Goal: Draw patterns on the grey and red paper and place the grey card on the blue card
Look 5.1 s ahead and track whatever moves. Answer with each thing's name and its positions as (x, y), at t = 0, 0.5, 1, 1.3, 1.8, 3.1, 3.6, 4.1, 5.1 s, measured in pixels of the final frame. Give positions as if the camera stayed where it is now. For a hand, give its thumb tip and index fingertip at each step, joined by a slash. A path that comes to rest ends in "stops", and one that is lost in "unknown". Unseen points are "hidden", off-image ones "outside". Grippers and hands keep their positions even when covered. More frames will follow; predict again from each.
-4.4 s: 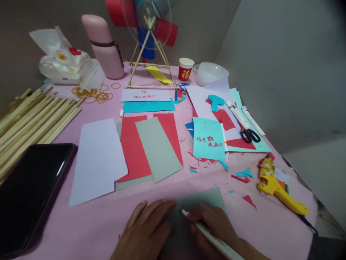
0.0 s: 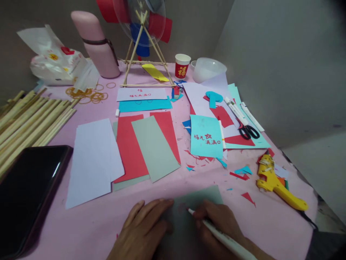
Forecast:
white marker with pink tip: (222, 237) (240, 217) (239, 224) (233, 231) (227, 229) (235, 231) (225, 234) (232, 233) (233, 235)
large grey paper sheet: (185, 219) (190, 224) (197, 216) stops
right hand: (202, 222)/(197, 225) (211, 208)/(215, 211) (212, 210)/(215, 213) (210, 213)/(209, 219) (206, 209)/(204, 216) (215, 215)/(214, 222) (204, 217)/(202, 223) (211, 215)/(208, 220) (211, 217)/(209, 224)

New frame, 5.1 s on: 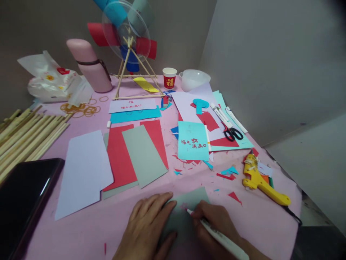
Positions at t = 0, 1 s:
white marker with pink tip: (218, 236) (227, 207)
large grey paper sheet: (183, 219) (176, 227)
left hand: (169, 228)/(177, 204) (150, 219)/(156, 197)
right hand: (199, 219)/(196, 227) (205, 202)/(208, 206)

